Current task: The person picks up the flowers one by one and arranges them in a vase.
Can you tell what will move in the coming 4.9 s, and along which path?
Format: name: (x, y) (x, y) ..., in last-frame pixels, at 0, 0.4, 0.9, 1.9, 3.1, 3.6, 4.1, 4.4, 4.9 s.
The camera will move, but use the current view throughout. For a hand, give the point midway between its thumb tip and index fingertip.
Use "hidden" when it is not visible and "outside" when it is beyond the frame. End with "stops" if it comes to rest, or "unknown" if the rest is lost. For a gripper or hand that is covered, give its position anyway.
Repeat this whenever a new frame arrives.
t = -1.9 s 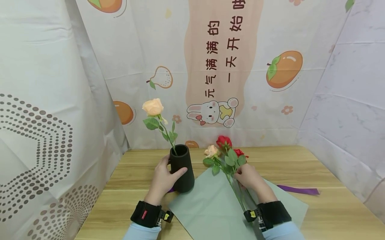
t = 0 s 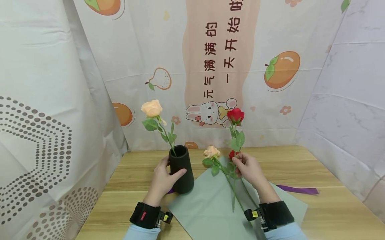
red rose with leafy stem: (236, 149) (239, 148) (243, 146) (246, 140) (243, 127) (242, 123) (236, 119) (233, 117) (229, 115)
right hand: (237, 161) (240, 158) (242, 155) (243, 148) (240, 134) (238, 130) (234, 126) (230, 123) (227, 120)

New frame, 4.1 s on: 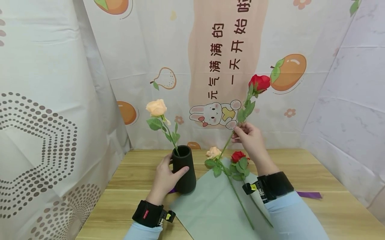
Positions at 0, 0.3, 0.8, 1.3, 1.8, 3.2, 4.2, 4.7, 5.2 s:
red rose with leafy stem: (241, 121) (238, 118) (233, 116) (230, 113) (228, 109) (217, 104) (209, 110) (207, 112) (202, 115)
right hand: (238, 127) (234, 125) (231, 121) (228, 118) (227, 114) (214, 110) (207, 118) (204, 121) (200, 123)

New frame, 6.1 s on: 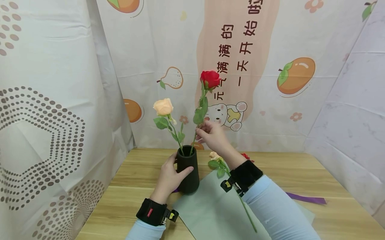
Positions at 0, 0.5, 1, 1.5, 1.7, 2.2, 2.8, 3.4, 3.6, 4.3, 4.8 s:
red rose with leafy stem: (200, 121) (194, 125) (191, 130) (187, 133) (186, 134) (183, 138) stops
right hand: (199, 130) (195, 135) (193, 139) (192, 144) (191, 145) (189, 148) (190, 152) (191, 151) (191, 151) (195, 142) (201, 136)

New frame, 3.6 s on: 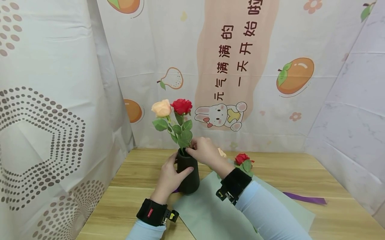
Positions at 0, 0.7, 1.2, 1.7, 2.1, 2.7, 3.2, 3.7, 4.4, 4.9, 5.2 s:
right hand: (192, 151) (195, 142) (201, 136) (211, 137) (217, 142) (225, 151) (230, 156) (234, 162) (236, 168) (238, 173) (238, 180)

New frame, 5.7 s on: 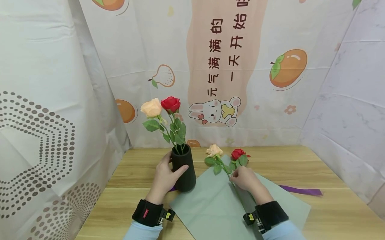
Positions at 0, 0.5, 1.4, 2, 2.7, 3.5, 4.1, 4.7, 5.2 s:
peach rose with leafy stem: (230, 177) (230, 177) (230, 177) (231, 179) (232, 178) (232, 163) (235, 157) (238, 153) (239, 151)
right hand: (237, 182) (235, 185) (235, 184) (238, 186) (239, 185) (237, 172) (239, 165) (241, 160) (242, 157)

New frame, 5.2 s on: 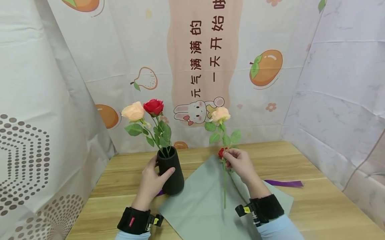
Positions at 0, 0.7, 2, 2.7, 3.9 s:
peach rose with leafy stem: (224, 149) (221, 141) (208, 115) (202, 107) (192, 104)
right hand: (227, 155) (224, 148) (210, 119) (202, 111) (191, 107)

